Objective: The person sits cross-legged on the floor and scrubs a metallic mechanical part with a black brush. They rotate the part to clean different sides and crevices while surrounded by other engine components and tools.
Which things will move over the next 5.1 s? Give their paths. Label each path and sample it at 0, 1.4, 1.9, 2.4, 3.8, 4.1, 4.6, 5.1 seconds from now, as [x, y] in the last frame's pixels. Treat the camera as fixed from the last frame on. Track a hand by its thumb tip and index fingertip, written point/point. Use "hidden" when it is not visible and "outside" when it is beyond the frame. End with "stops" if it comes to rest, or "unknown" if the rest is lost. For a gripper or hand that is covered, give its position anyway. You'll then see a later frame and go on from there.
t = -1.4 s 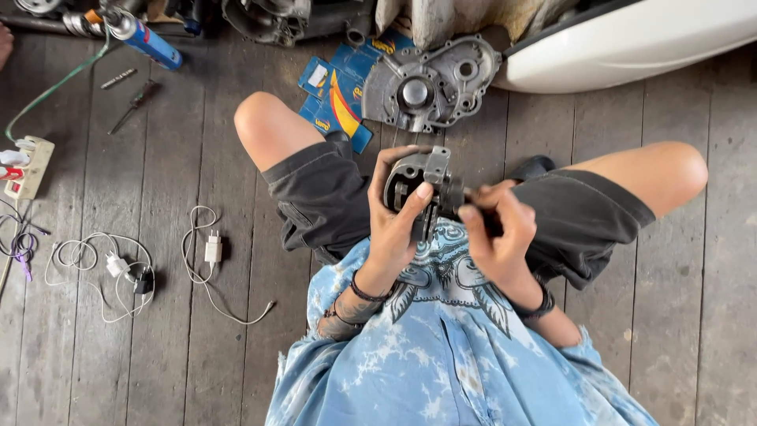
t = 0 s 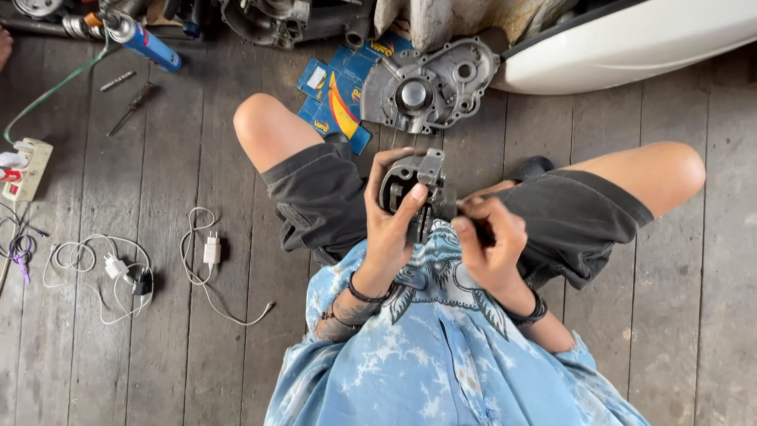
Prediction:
grey metal gear selector housing: [413, 192] [417, 194] [419, 196] [422, 194] [415, 193] [422, 193] [428, 197] [430, 198]
left hand: [421, 184]/[408, 151] [427, 186]/[414, 154] [431, 191]/[418, 158] [427, 187]/[419, 158] [412, 204]/[403, 178] [447, 212]/[408, 193] [453, 219]/[403, 206] [452, 219]/[399, 206]
right hand: [455, 214]/[463, 222] [461, 210]/[465, 218] [468, 207]/[475, 210] [470, 206]/[478, 210] [456, 219]/[455, 219] [456, 224]/[454, 219] [450, 218]/[456, 224] [446, 222]/[456, 228]

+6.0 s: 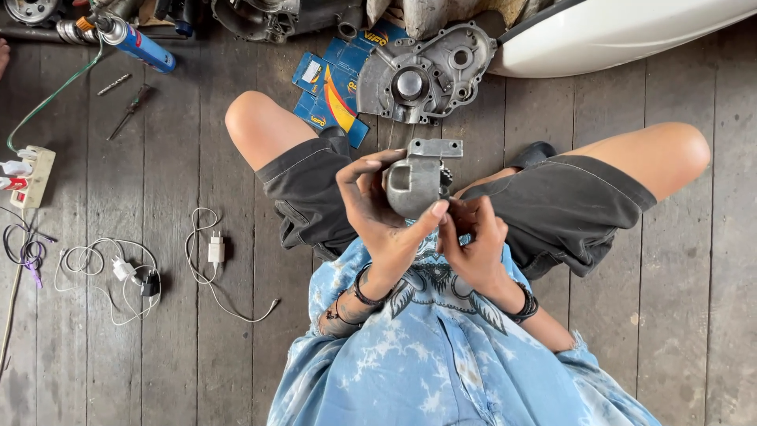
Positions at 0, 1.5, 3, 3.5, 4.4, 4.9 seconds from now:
grey metal gear selector housing: [418, 183] [407, 195] [398, 189] [402, 190] [415, 200] [401, 184]
black brush: [459, 211] [464, 223] [459, 209] [462, 218] [479, 207] [475, 225]
left hand: [447, 203]/[374, 170] [376, 159]/[408, 139] [365, 153]/[396, 136] [365, 155]/[397, 135] [377, 157]/[419, 142] [354, 146]/[392, 129]
right hand: [443, 211]/[450, 218] [450, 222]/[451, 224] [433, 212]/[447, 214] [440, 216]/[454, 222] [466, 203]/[471, 212] [453, 223]/[466, 226]

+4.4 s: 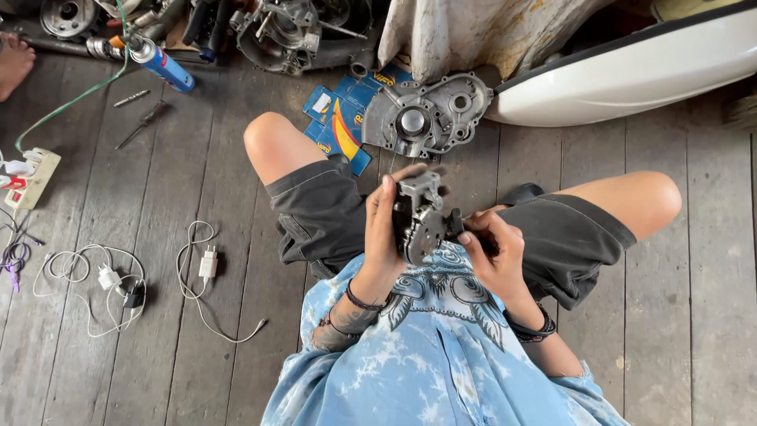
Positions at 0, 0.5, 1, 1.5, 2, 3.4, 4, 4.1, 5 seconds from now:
grey metal gear selector housing: [420, 219] [407, 205] [418, 214] [413, 213] [415, 215] [404, 210] [408, 204] [415, 202] [422, 215]
black brush: [477, 233] [473, 249] [474, 225] [468, 229] [460, 239] [468, 234] [484, 219] [482, 219] [494, 215]
left hand: [388, 177]/[426, 167] [367, 166]/[402, 155] [384, 178]/[414, 168] [381, 175]/[415, 170] [386, 178]/[416, 173] [365, 179]/[397, 171] [377, 178]/[407, 161] [393, 178]/[418, 169] [417, 196]/[415, 155]
right hand: [464, 228]/[468, 237] [452, 245]/[463, 250] [451, 213]/[460, 222] [445, 222]/[459, 231] [441, 241]/[453, 248] [451, 228]/[459, 232] [483, 216]/[480, 212] [483, 217]/[481, 208] [496, 215]/[496, 205]

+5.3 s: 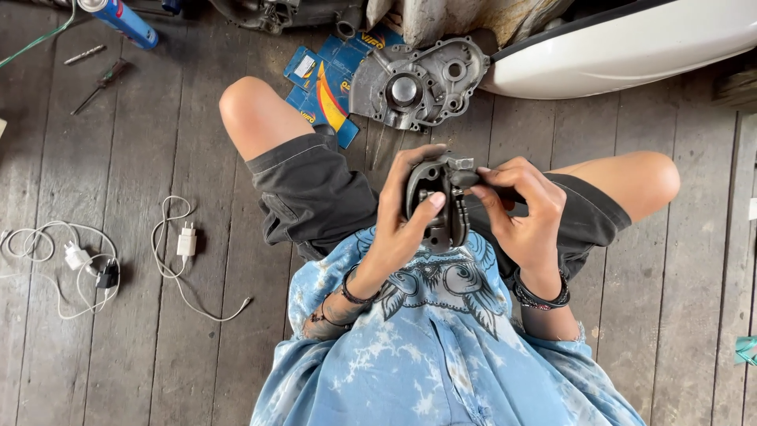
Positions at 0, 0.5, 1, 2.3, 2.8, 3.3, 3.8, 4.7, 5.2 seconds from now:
grey metal gear selector housing: [438, 202] [436, 211] [443, 213] [432, 214] [441, 189] [445, 202] [437, 202] [464, 222] [460, 219]
black brush: [497, 189] [519, 205] [514, 199] [556, 184] [516, 170] [524, 172] [523, 172] [554, 203] [553, 195]
left hand: [444, 195]/[440, 146] [438, 198]/[452, 160] [467, 230]/[460, 167] [460, 225]/[430, 179] [452, 193]/[446, 136] [465, 242]/[462, 176] [474, 230]/[441, 164] [490, 239]/[475, 187] [483, 232]/[468, 186]
right hand: [472, 179]/[479, 176] [478, 196]/[484, 198] [504, 200]/[487, 188] [499, 242]/[505, 210] [461, 180]/[476, 164] [479, 178]/[472, 161] [531, 181]/[511, 166] [510, 234]/[491, 226] [506, 218]/[503, 209]

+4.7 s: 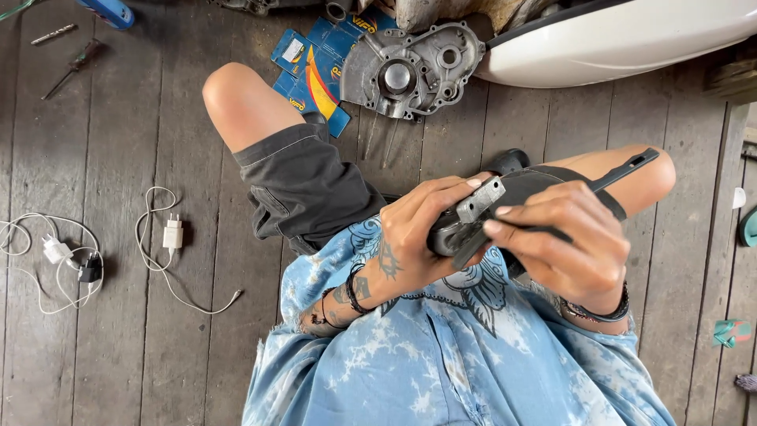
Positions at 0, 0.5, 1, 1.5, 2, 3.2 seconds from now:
grey metal gear selector housing: [462, 221] [458, 218] [457, 216] [452, 215] [428, 187] [423, 184]
black brush: [556, 204] [554, 194] [561, 216] [548, 213] [517, 209] [473, 234]
left hand: [489, 240]/[474, 186] [482, 231]/[466, 184] [485, 244]/[469, 180] [476, 241]/[455, 174] [382, 135]/[430, 146] [417, 207]/[421, 156]
right hand: [510, 235]/[490, 226] [505, 218]/[502, 208] [509, 239]/[503, 229] [501, 230]/[499, 218] [461, 204]/[461, 204] [454, 233]/[456, 225]

